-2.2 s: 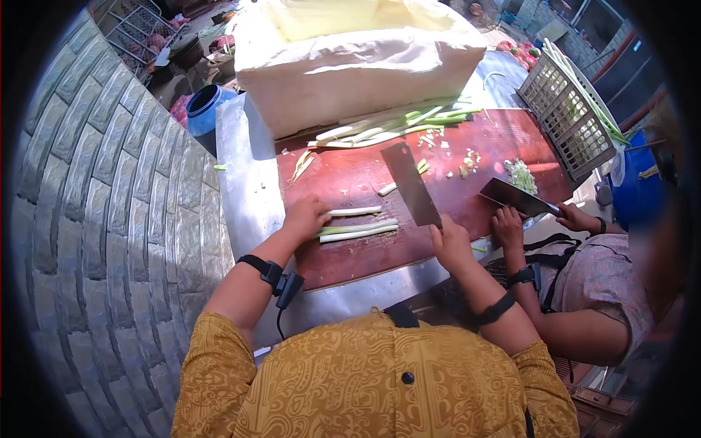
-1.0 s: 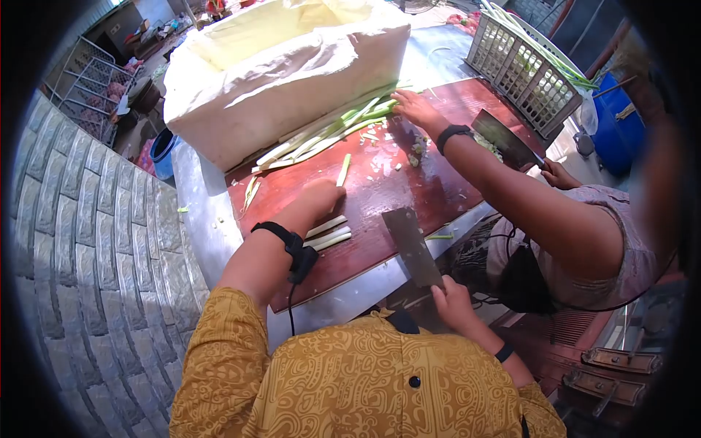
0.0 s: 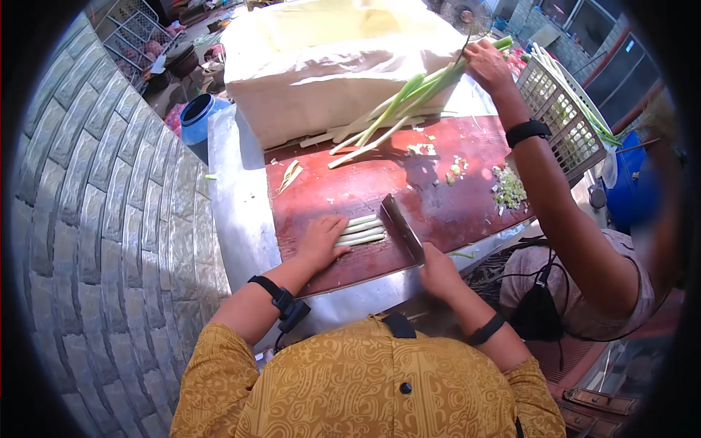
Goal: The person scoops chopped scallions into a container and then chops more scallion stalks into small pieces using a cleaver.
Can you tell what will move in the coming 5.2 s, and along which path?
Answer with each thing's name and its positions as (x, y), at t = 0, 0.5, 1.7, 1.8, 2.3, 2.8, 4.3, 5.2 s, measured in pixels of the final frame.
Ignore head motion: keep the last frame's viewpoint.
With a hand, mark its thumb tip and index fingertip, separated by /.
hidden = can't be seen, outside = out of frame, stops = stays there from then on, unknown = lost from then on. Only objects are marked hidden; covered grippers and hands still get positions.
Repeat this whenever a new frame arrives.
steel cleaver: (402, 228) (395, 236) (336, 247) (335, 247) (367, 242) (404, 243) (345, 249) (370, 250)
bunch of trimmed scallion stalks: (349, 231) (345, 248) (342, 250) (340, 250) (344, 249) stops
left hand: (347, 250)/(347, 219) (336, 259)/(334, 229) (317, 245)/(316, 238) (317, 246)/(316, 238) (318, 246)/(317, 239) (319, 247)/(317, 238) (326, 259)/(322, 246) (328, 259)/(322, 240)
right hand: (425, 264)/(425, 256) (426, 264)/(423, 253) (386, 252)/(349, 243) (383, 253)/(349, 245) (427, 255)/(388, 240) (455, 265)/(419, 241) (408, 261)/(371, 248) (434, 269)/(393, 250)

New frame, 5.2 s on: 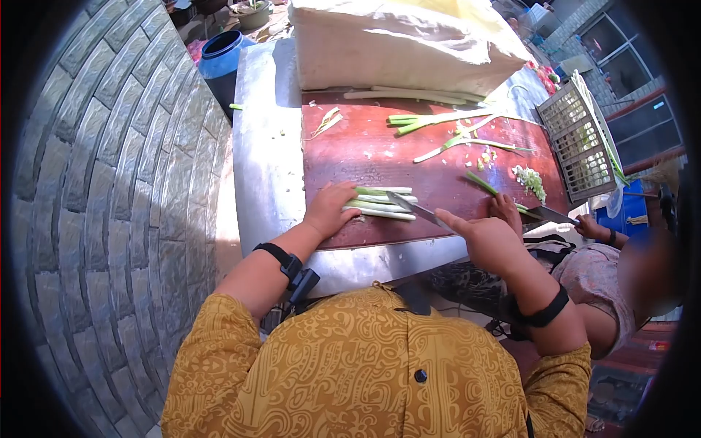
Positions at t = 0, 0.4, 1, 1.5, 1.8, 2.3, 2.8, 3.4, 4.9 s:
steel cleaver: (418, 210) (384, 208) (373, 202) (375, 205) (395, 210) (422, 212) (438, 211) (378, 215) (411, 223)
left hand: (357, 214)/(356, 193) (346, 216)/(347, 191) (345, 209)/(345, 193) (343, 211)/(341, 200) (343, 210)/(341, 201) (344, 211)/(340, 201) (343, 212)/(341, 199) (333, 215)/(342, 199) (333, 211)/(341, 201)
right hand: (478, 241)/(443, 215) (446, 228)/(409, 208) (433, 221)/(397, 203) (435, 225)/(402, 207) (454, 232)/(420, 211) (482, 242)/(446, 218) (497, 237)/(462, 213) (441, 235)/(404, 214) (469, 250)/(434, 224)

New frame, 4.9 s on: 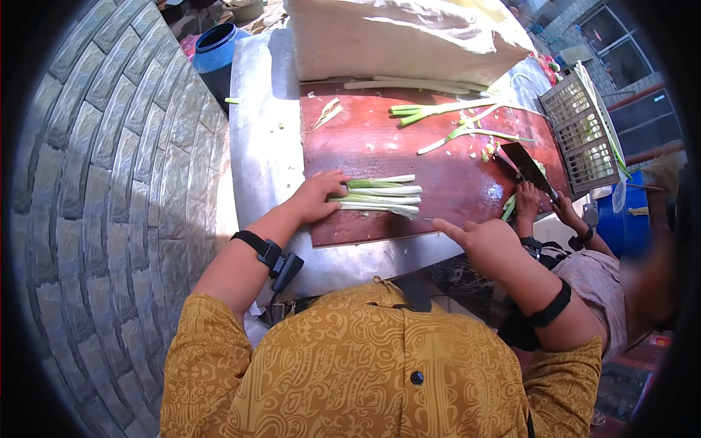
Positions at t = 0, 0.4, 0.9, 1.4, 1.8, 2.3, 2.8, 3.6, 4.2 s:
steel cleaver: (417, 219) (426, 218) (458, 211) (442, 197) (423, 194) (425, 194) (418, 194) (421, 173) (409, 186)
left hand: (336, 207)/(344, 196) (336, 207)/(344, 196) (339, 206)/(344, 193) (388, 214)/(395, 181) (388, 203)/(395, 183) (388, 198)/(394, 186) (384, 197)/(392, 186) (391, 198)/(394, 189) (389, 195)/(392, 187)
right hand: (476, 247)/(440, 220) (483, 248)/(451, 222) (504, 241)/(477, 209) (463, 240)/(461, 202) (440, 240)/(441, 201) (452, 242)/(443, 201) (447, 244)/(436, 203) (443, 218)/(440, 178) (441, 238)/(429, 197)

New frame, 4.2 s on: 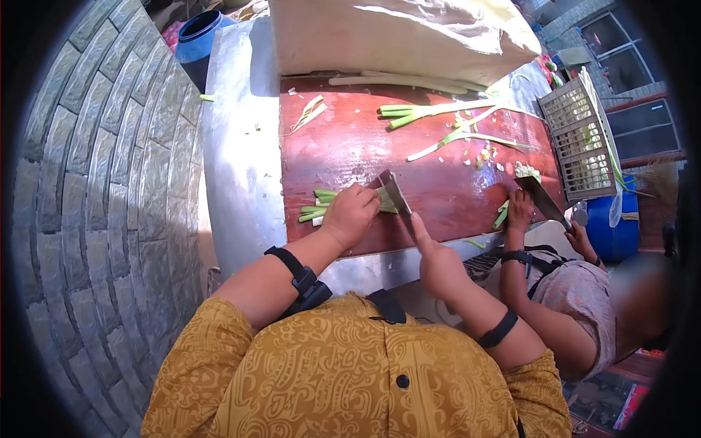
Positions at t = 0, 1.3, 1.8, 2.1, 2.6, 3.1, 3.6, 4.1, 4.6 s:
steel cleaver: (398, 201) (397, 189) (380, 177) (397, 184) (391, 209) (393, 176) (375, 196) (380, 190) (365, 173)
bunch of trimmed scallion stalks: (349, 204) (346, 206) (342, 205) (346, 206) (344, 208) (343, 207) (341, 207) (340, 207) (335, 208)
left hand: (375, 208)/(378, 201) (374, 211)/(374, 204) (373, 213)/(373, 205) (364, 219)/(367, 198) (359, 216)/(360, 205) (359, 214)/(359, 205) stops
right hand: (429, 259)/(418, 215) (422, 237)/(419, 194) (406, 227)/(400, 187) (418, 232)/(421, 191) (427, 260)/(415, 217) (414, 223)/(415, 182) (415, 251)/(398, 208) (415, 237)/(405, 192) (394, 221)/(386, 180)

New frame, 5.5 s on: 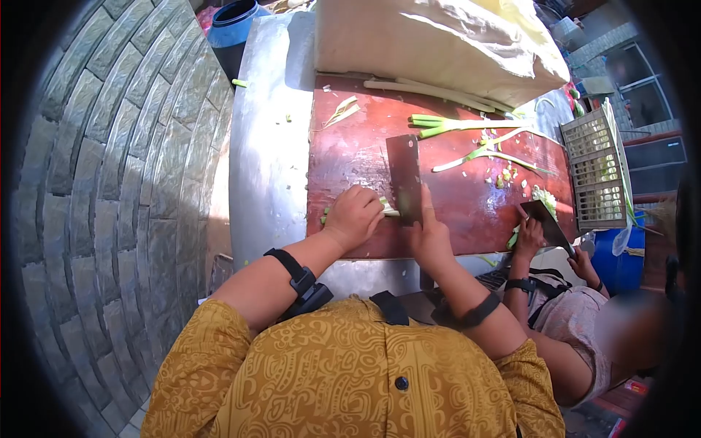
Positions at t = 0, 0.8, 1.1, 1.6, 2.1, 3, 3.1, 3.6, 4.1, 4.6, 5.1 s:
steel cleaver: (405, 178) (404, 206) (391, 175) (400, 205) (397, 190) (394, 205) (394, 204) (402, 175) (405, 199) (393, 195) (403, 196)
right hand: (416, 226)/(428, 185) (433, 257)/(431, 213) (411, 223)/(416, 184) (429, 253)/(425, 211) (423, 236)/(424, 194) (427, 243)/(424, 201) (430, 255)/(422, 211) (413, 220)/(425, 184) (429, 246)/(431, 205) (420, 239)/(415, 199) (430, 243)/(430, 201)

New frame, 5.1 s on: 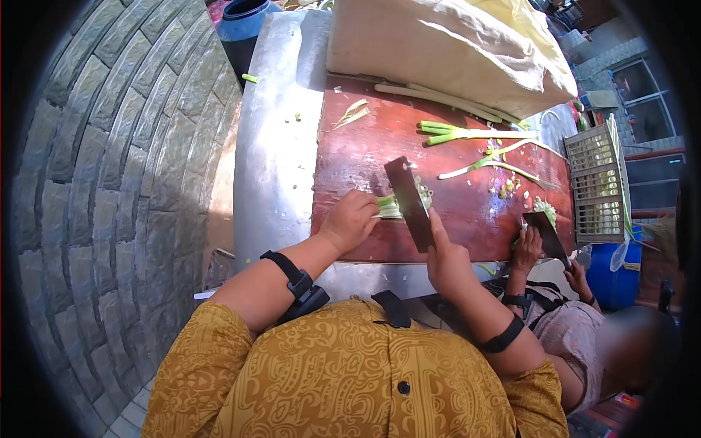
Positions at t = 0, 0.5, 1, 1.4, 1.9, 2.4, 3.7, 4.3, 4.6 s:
steel cleaver: (410, 203) (394, 182) (400, 214) (402, 177) (390, 208) (397, 176) (391, 181) (371, 185) (392, 179)
right hand: (434, 250)/(436, 210) (413, 229)/(418, 191) (429, 261)/(425, 220) (413, 222)/(425, 186) (420, 258)/(416, 214) (407, 221)/(418, 185) (408, 229)/(416, 189) (398, 234)/(395, 194) (409, 226)/(416, 186)

